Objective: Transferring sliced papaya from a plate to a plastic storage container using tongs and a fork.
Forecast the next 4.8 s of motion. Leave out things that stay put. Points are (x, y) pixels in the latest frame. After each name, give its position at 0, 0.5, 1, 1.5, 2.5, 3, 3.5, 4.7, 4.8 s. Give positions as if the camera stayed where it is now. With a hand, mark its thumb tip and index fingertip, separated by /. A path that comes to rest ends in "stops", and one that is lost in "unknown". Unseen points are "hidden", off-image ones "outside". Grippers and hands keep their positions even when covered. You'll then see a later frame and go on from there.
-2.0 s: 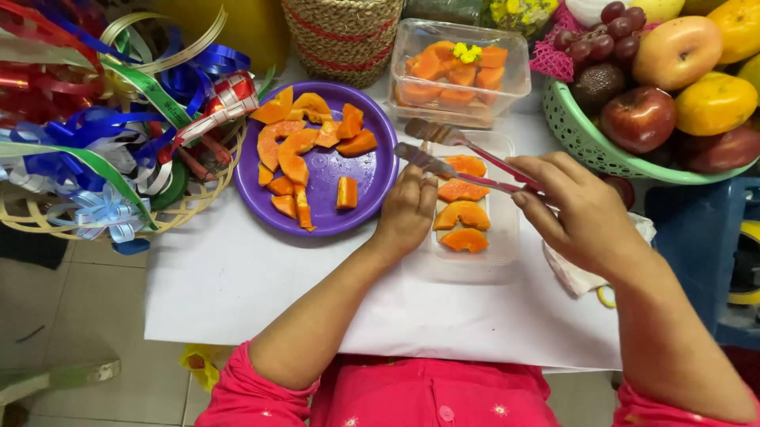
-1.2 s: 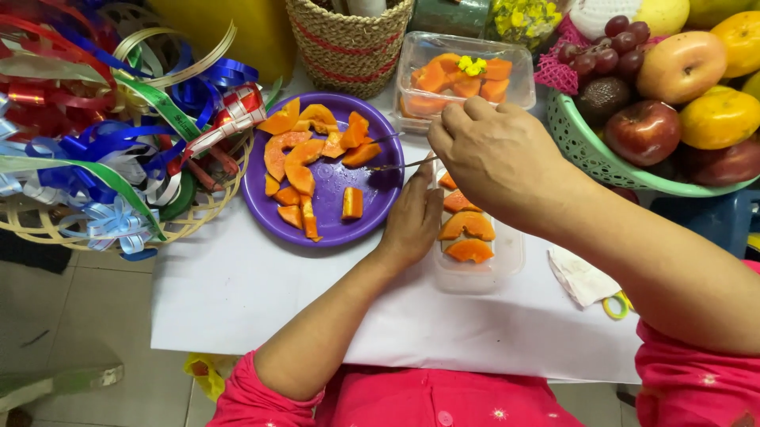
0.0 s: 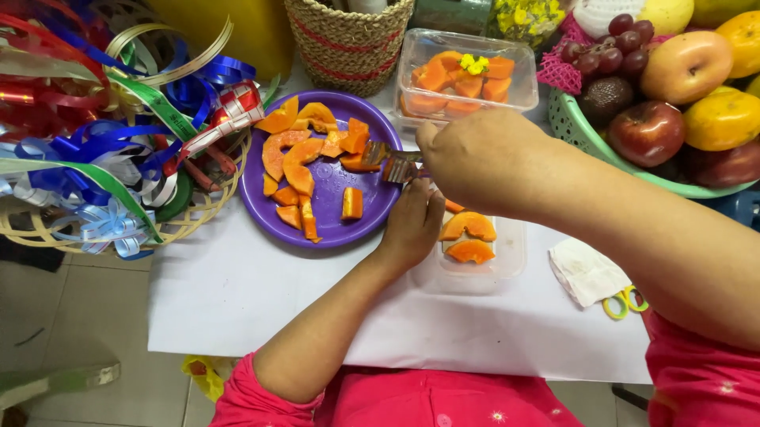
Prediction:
metal tongs: (413, 163) (412, 159) (419, 166) (411, 177) (396, 177) (388, 171) (390, 171) (546, 211) (546, 211)
papaya wedge: (359, 163) (349, 161) (350, 161) (339, 164) (326, 174) (324, 177) (324, 174) (475, 188) (473, 188)
left hand: (440, 195)/(436, 195) (437, 195)/(441, 176) (442, 195)/(441, 189) (444, 201)/(445, 195) (448, 197)/(447, 181) (452, 192)/(448, 190) (458, 189)/(450, 197) (445, 196)/(435, 157) (445, 195)/(436, 155)
right hand: (449, 155)/(443, 153) (449, 168)/(445, 157) (449, 169)/(455, 161) (451, 188)/(450, 179) (410, 180)/(416, 176) (406, 165)/(401, 168) (423, 164)/(413, 170) (592, 229)/(573, 220) (589, 227)/(571, 220)

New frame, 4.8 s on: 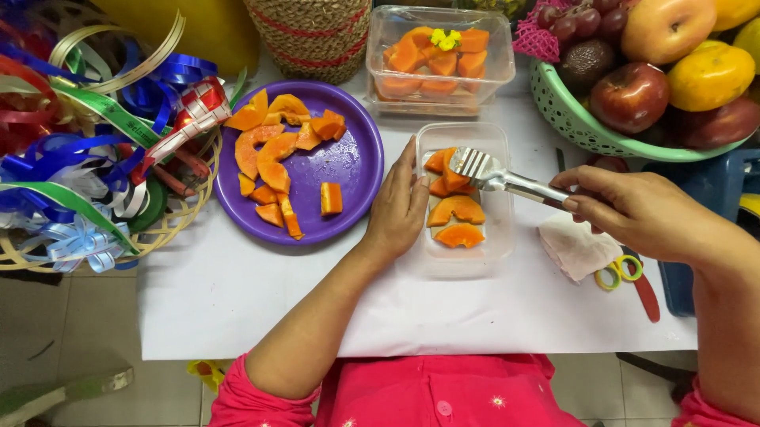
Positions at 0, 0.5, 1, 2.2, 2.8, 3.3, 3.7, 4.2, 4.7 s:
metal tongs: (528, 187) (520, 188) (524, 174) (425, 173) (353, 188) (371, 164) (374, 178) (388, 164) (398, 159)
blocky papaya chunk: (331, 198) (331, 198) (331, 198) (331, 198) (327, 202) (334, 188) (333, 181) (327, 182) (324, 176)
left hand: (424, 179)/(412, 139) (424, 179)/(412, 140) (425, 180)/(411, 140) (423, 178)/(413, 138) (420, 191)/(422, 181) (419, 186)/(419, 171) (422, 189)/(426, 193) (427, 180)/(422, 186) (425, 184)/(421, 193)
right hand: (572, 201)/(555, 195) (562, 201)/(546, 193) (570, 194)/(556, 176) (473, 187)/(467, 174) (398, 198)/(392, 188) (416, 163)/(411, 159) (419, 182)/(411, 178) (419, 163)/(424, 158) (434, 154)/(424, 151)

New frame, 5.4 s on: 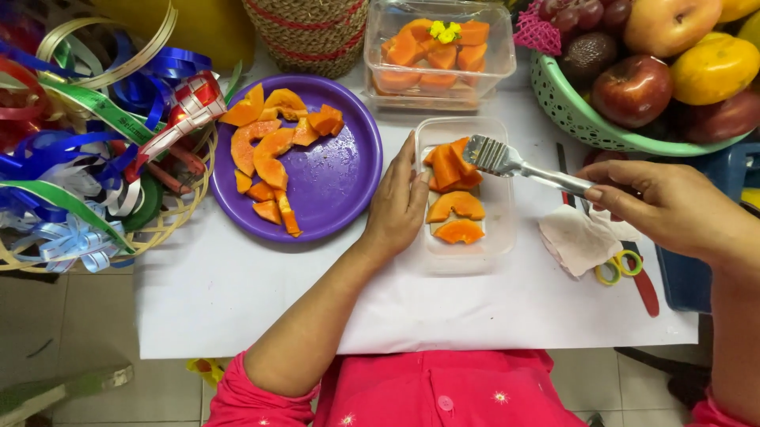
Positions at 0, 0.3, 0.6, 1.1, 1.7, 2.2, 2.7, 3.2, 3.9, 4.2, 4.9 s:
metal tongs: (544, 174) (545, 179) (544, 180) (543, 183) (538, 240) (531, 245) (528, 246) (549, 244) (531, 245) (532, 240) (505, 213)
blocky papaya chunk: (463, 157) (465, 159) (467, 160) (465, 159) (457, 208) (452, 208) (450, 208) stops
right hand: (592, 195)/(579, 181) (592, 202)/(581, 187) (591, 206)/(585, 193) (586, 205)/(576, 203) (587, 272)/(571, 255) (573, 279)/(566, 258) (568, 280)/(562, 262) (596, 286)/(589, 259) (564, 278)/(559, 237) (573, 277)/(571, 234) (640, 270)/(539, 203)

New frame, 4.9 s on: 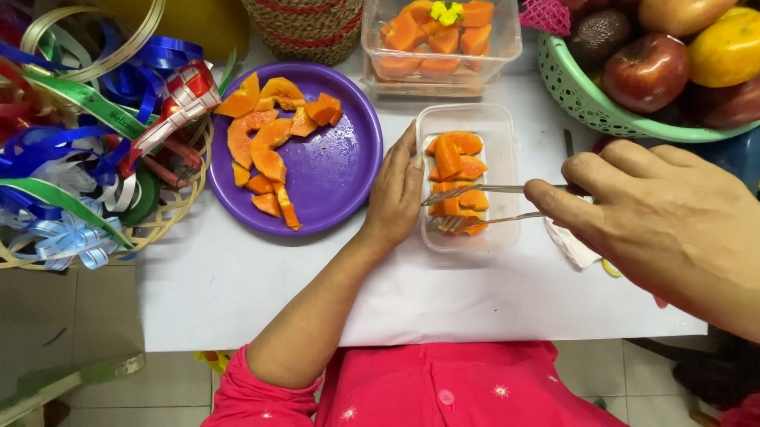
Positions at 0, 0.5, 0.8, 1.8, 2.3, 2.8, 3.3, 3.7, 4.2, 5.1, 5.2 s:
metal tongs: (511, 203) (518, 201) (512, 192) (514, 175) (549, 197) (530, 181) (408, 115) (377, 109) (388, 92) (407, 88) (411, 89)
angular papaya chunk: (323, 109) (323, 109) (323, 109) (323, 109) (323, 109) (323, 109) (323, 109) (324, 110) (322, 103) (335, 96) (334, 96)
right hand: (652, 260)/(547, 192) (664, 285)/(562, 191) (631, 265)/(548, 178) (559, 191)/(547, 161) (599, 208)/(581, 177) (585, 193)/(568, 167) (452, 113)/(455, 105) (418, 110)/(410, 100) (417, 105)/(414, 77) (445, 102)/(433, 68) (454, 103)/(440, 65)

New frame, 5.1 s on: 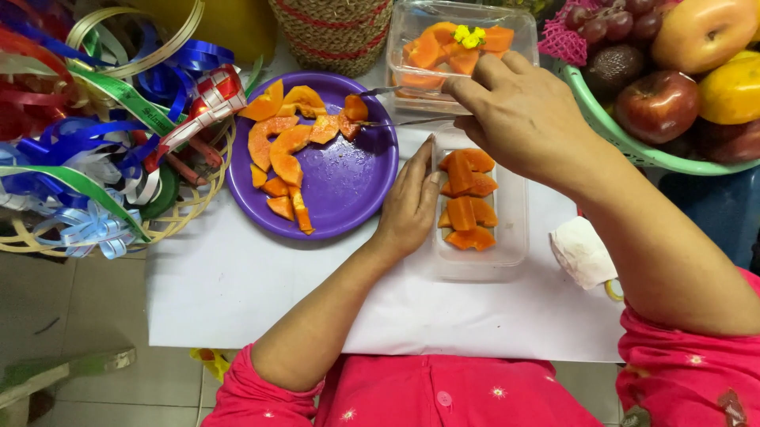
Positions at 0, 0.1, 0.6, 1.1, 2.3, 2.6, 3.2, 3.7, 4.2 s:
metal tongs: (427, 106) (432, 107) (425, 118) (400, 129) (401, 112) (369, 94) (377, 104) (377, 96) (366, 101)
angular papaya chunk: (355, 108) (355, 108) (354, 107) (351, 108) (336, 106) (328, 94) (326, 103) (331, 92) (336, 99)
left hand: (434, 176)/(430, 139) (434, 175)/(432, 139) (435, 174)/(431, 140) (433, 176)/(438, 152) (438, 172)/(437, 137) (434, 175)/(438, 145) (435, 172)/(434, 133) (435, 173)/(433, 134) (436, 172)/(444, 158)
right hand: (463, 122)/(454, 89) (471, 123)/(462, 87) (455, 127)/(466, 119) (440, 148)/(434, 142) (431, 121)/(444, 109) (387, 106)/(405, 89) (392, 115)/(406, 97) (396, 106)/(415, 92) (384, 106)/(403, 100)

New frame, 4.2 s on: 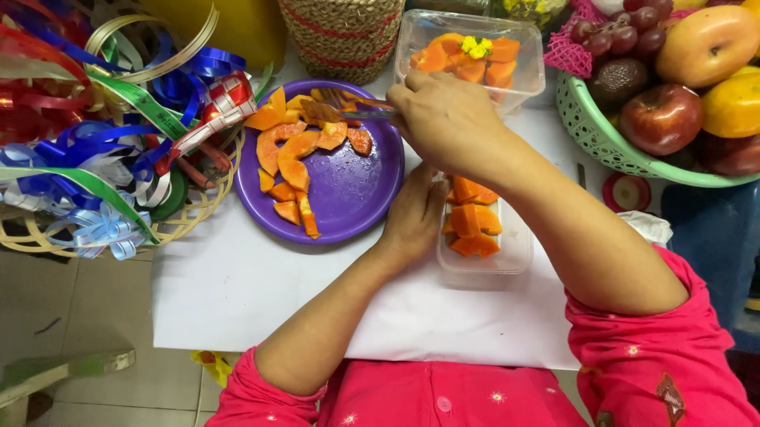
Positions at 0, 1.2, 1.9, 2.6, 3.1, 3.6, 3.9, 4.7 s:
metal tongs: (373, 109) (386, 131) (381, 144) (374, 128) (367, 125) (364, 121) (367, 121) (547, 176)
angular papaya chunk: (343, 107) (359, 113) stops
curved papaya slice: (299, 103) (309, 107) (313, 106) (304, 102) (301, 100) (302, 102) (302, 103) (471, 134)
left hand: (440, 180)/(448, 166) (444, 182)/(443, 146) (444, 188)/(443, 193) (443, 186)/(446, 175) (453, 177)/(454, 171) (450, 178)/(455, 159) (451, 179)/(450, 165) (442, 184)/(437, 147)
right hand: (390, 114)/(409, 109) (412, 130)/(420, 143) (408, 138)/(404, 160) (401, 130)/(402, 143) (400, 125)/(398, 141) (390, 120)/(388, 136) (396, 122)/(392, 132) (598, 204)/(577, 192)

